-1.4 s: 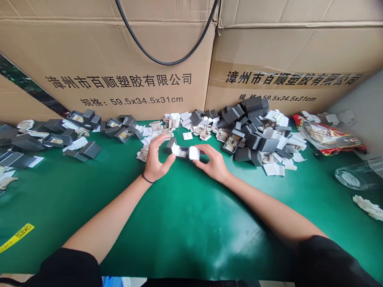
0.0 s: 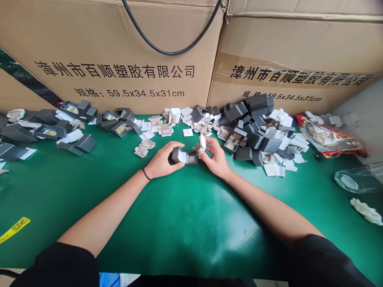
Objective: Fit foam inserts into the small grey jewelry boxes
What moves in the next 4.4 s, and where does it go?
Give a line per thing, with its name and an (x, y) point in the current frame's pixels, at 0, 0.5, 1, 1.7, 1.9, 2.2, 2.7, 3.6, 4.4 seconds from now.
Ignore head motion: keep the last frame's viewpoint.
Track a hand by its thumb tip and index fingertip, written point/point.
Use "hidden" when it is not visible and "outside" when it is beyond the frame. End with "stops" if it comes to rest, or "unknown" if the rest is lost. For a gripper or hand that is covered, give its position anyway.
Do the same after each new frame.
white foam insert: (202, 143) (200, 144) (200, 143) (190, 153) (191, 151) (190, 153) (188, 152) stops
left hand: (182, 163)/(185, 147) (180, 163)/(184, 156) (177, 163)/(182, 162) stops
right hand: (199, 152)/(201, 141) (199, 149)/(200, 142) (199, 150)/(200, 141) (190, 163)/(190, 149) (189, 163)/(192, 148) (190, 164)/(190, 154) (189, 162)/(188, 153) (190, 164)/(187, 160) (194, 163)/(188, 162)

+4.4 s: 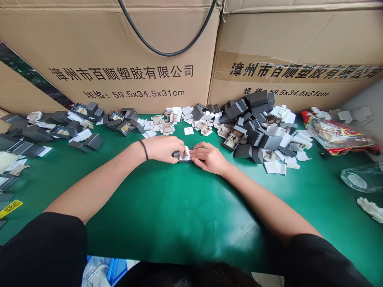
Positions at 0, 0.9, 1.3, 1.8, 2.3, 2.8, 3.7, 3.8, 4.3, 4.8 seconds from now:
small grey jewelry box: (182, 155) (184, 149) (181, 149) (179, 146) (183, 145) (184, 145) (182, 142) (180, 141) (182, 146) (184, 146)
left hand: (176, 159)/(179, 159) (184, 159)/(184, 141) (178, 150)/(184, 138) (175, 144)/(182, 141) (175, 148)/(181, 138) (178, 148)/(182, 138) (178, 146)/(180, 136) (178, 145)/(179, 134) (177, 144)/(183, 141) (178, 145)/(186, 142)
right hand: (193, 160)/(188, 159) (186, 158)/(191, 149) (182, 157)/(186, 149) (181, 150)/(185, 145) (183, 153)/(186, 149) (184, 154)/(182, 151) (182, 151)/(178, 147) (181, 154)/(176, 143) (185, 151)/(181, 148) (185, 153)/(182, 153)

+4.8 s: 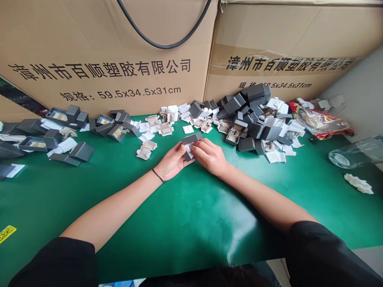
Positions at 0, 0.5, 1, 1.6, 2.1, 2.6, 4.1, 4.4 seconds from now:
left hand: (185, 145)/(192, 141) (183, 142)/(192, 141) (182, 142)/(193, 137) (189, 148)/(189, 138) (193, 153)/(190, 138) (189, 150)/(191, 141) stops
right hand: (192, 152)/(188, 152) (196, 155)/(186, 152) (192, 147)/(190, 148) (196, 144)/(196, 141) (197, 148)/(195, 142) (196, 143)/(197, 145) (194, 145)/(193, 144) (193, 150)/(195, 147)

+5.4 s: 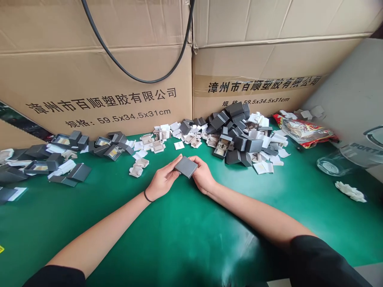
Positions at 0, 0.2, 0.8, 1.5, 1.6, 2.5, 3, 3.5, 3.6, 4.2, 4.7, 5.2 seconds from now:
small grey jewelry box: (186, 167) (185, 172) (182, 170) (187, 177) (186, 171) (186, 170) (186, 172) (187, 164) (198, 154) (241, 133) stops
left hand: (179, 171)/(181, 155) (174, 174)/(177, 162) (178, 180)/(181, 170) (178, 180)/(186, 176) (178, 176)/(186, 169) (179, 177)/(186, 171) (179, 177)/(189, 173) (179, 172)/(190, 166) (192, 161)/(206, 155) (214, 148)/(223, 139) (106, 158)/(102, 153) (117, 155)/(114, 158)
right hand: (186, 164)/(188, 162) (181, 169)/(181, 168) (178, 176)/(177, 163) (181, 171)/(180, 160) (182, 171)/(184, 156) (185, 167)/(183, 163) (184, 168)/(188, 168) (187, 167)/(182, 157) (205, 153)/(199, 148) (258, 127)/(251, 122) (174, 145)/(176, 155) (143, 155)/(147, 153)

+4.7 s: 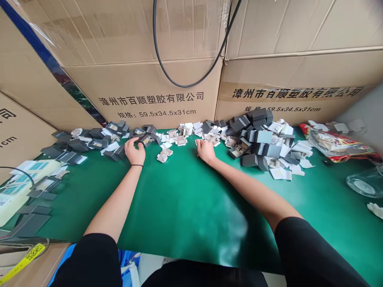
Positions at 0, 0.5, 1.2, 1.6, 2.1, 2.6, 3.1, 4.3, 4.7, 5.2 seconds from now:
open grey jewelry box: (145, 140) (148, 142) (171, 141) (177, 141) (172, 159) (178, 163) (176, 156) (172, 155) (176, 159) (177, 161)
grey hinged jewelry box: (116, 155) (116, 155) (116, 153) (166, 144) stops
left hand: (142, 143)/(140, 139) (150, 143)/(147, 145) (126, 148)/(113, 141) (146, 145)/(140, 137) (166, 153)/(170, 152) (172, 158)/(178, 156) (168, 152)/(175, 150) (168, 151)/(173, 147) (171, 155)/(174, 146) (173, 156)/(177, 149)
right hand: (196, 140)/(196, 149) (169, 145)/(172, 145) (180, 141)/(174, 138) (182, 143)/(181, 138) (175, 156)/(173, 146) (187, 156)/(186, 155) (186, 151)/(187, 153) (194, 139)/(193, 140) (177, 158)/(177, 161) (177, 161)/(181, 164)

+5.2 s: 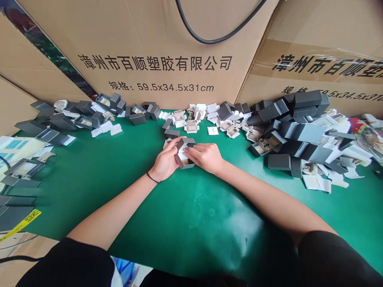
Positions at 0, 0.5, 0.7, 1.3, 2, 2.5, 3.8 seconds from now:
right hand: (185, 153)/(189, 156) (184, 155)/(189, 154) (183, 156)/(191, 157) (183, 154)/(188, 154) (180, 165)/(185, 156) (182, 157)/(185, 153) (184, 159)/(186, 165)

